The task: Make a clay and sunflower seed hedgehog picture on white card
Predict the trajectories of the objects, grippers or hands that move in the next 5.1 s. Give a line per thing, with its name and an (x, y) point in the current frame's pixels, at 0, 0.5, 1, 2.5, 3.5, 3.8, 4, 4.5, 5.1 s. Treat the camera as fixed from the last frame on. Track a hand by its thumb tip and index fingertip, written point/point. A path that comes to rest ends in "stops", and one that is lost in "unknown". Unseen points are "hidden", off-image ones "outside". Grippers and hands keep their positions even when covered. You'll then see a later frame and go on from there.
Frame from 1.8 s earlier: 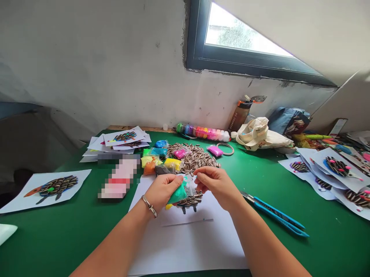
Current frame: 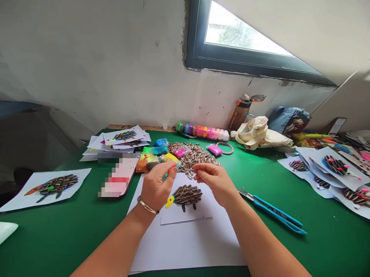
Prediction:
left hand: (177, 170)/(179, 164) (185, 170)/(194, 180) (190, 176)/(193, 180) (189, 177)/(190, 184) (191, 182)/(189, 186) (189, 178)/(188, 187) (191, 179)/(189, 188) (191, 180)/(189, 184) (189, 177)/(187, 179)
right hand: (197, 170)/(194, 168) (191, 178)/(182, 176) (190, 180)/(183, 179) (191, 179)/(185, 181) (192, 182)/(184, 184) (191, 183)/(185, 183) (192, 181)/(190, 190) (195, 180)/(187, 181) (194, 177)/(187, 177)

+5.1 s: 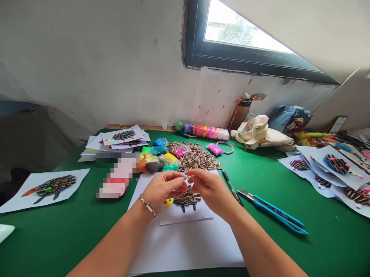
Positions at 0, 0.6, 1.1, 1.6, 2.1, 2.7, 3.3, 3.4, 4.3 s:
small teal clay ball: (188, 178) (189, 175) (188, 181) (189, 179) hidden hidden hidden hidden (192, 187)
left hand: (189, 178)/(187, 179) (184, 174)/(183, 175) (191, 185)/(192, 184) (189, 180)/(189, 179) (185, 174)/(181, 179) (184, 174)/(183, 175) (184, 172)/(180, 179) (183, 170)/(179, 181) (185, 174)/(180, 180)
right hand: (194, 177)/(187, 177) (195, 174)/(190, 177) (188, 179)/(189, 182) (191, 177)/(190, 178) (195, 172)/(194, 174) (196, 171)/(191, 173) (201, 177)/(201, 185) (199, 179)/(203, 189) (193, 188)/(185, 188)

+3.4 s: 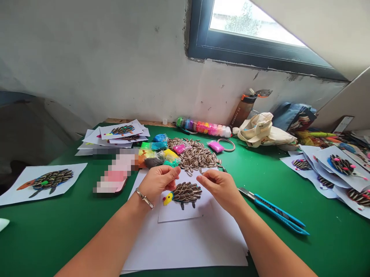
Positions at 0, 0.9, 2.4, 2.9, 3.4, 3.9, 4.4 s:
small teal clay ball: hidden (191, 185) (179, 193) stops
left hand: (183, 167)/(178, 179) (185, 171)/(180, 177) (183, 170)/(180, 177) (183, 170)/(180, 176) (183, 170)/(180, 175) (184, 170)/(180, 176) (187, 171)/(184, 184)
right hand: (199, 177)/(203, 186) (193, 186)/(184, 186) (190, 196)/(176, 197) (189, 196)/(178, 201) (191, 198)/(179, 203) (190, 198)/(182, 204) (198, 182)/(189, 178)

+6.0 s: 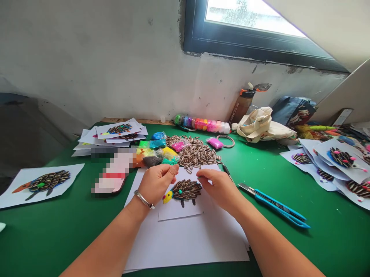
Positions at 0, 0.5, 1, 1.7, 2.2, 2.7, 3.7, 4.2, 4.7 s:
left hand: (180, 165)/(177, 177) (180, 168)/(178, 179) (182, 171)/(178, 184) (181, 171)/(178, 183) (187, 183)/(193, 183) (192, 193)/(195, 186) (187, 185)/(193, 190) (187, 185)/(192, 192) (181, 182)/(188, 186)
right hand: (201, 179)/(195, 179) (199, 182)/(192, 182) (196, 184)/(191, 191) (197, 185)/(191, 188) (199, 182)/(194, 186) (198, 181)/(195, 185) (195, 184)/(192, 188) (195, 185)/(191, 189) (192, 185)/(188, 190)

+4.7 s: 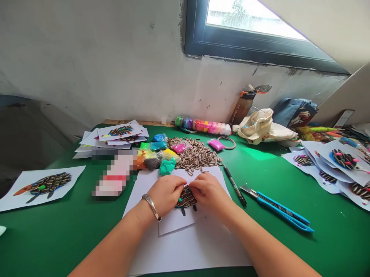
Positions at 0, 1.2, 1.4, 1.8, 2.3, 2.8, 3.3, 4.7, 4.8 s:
white card with seed hedgehog: (183, 201) (183, 202) (183, 202) (184, 201) (184, 201) (187, 201) (186, 191) stops
left hand: (183, 184)/(189, 188) (182, 188)/(190, 194) (183, 187)/(190, 195) (181, 187)/(189, 194) (182, 185)/(189, 191) (179, 225)/(189, 186) (178, 211)/(186, 178) (172, 173)/(177, 168) (171, 169)/(175, 160)
right hand: (194, 187)/(190, 192) (198, 191)/(189, 194) (199, 190)/(189, 195) (199, 190)/(188, 195) (198, 192)/(187, 195) (207, 178)/(199, 178) (206, 176)/(199, 177) (183, 138)/(181, 139) (184, 139)/(183, 142)

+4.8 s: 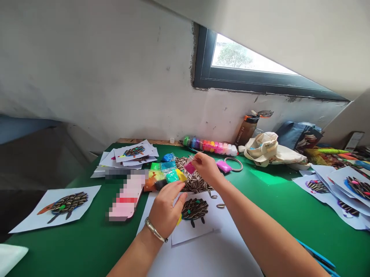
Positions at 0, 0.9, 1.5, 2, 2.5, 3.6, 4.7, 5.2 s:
magenta clay in plastic bag: (190, 166) (197, 207) (203, 213) (200, 212) (205, 206) (203, 206) (199, 219) (198, 217)
left hand: (184, 194)/(187, 184) (203, 215)/(205, 206) (210, 219)/(206, 225) (205, 211)/(204, 218) (208, 213)/(205, 207) (206, 215)/(203, 193) (212, 216)/(210, 211) (206, 204)/(206, 207)
right hand: (195, 162)/(194, 164) (210, 202)/(209, 210) (220, 205)/(225, 218) (208, 212)/(209, 218) (204, 215)/(214, 225) (212, 202)/(209, 205) (207, 226)/(200, 225) (206, 221)/(197, 219)

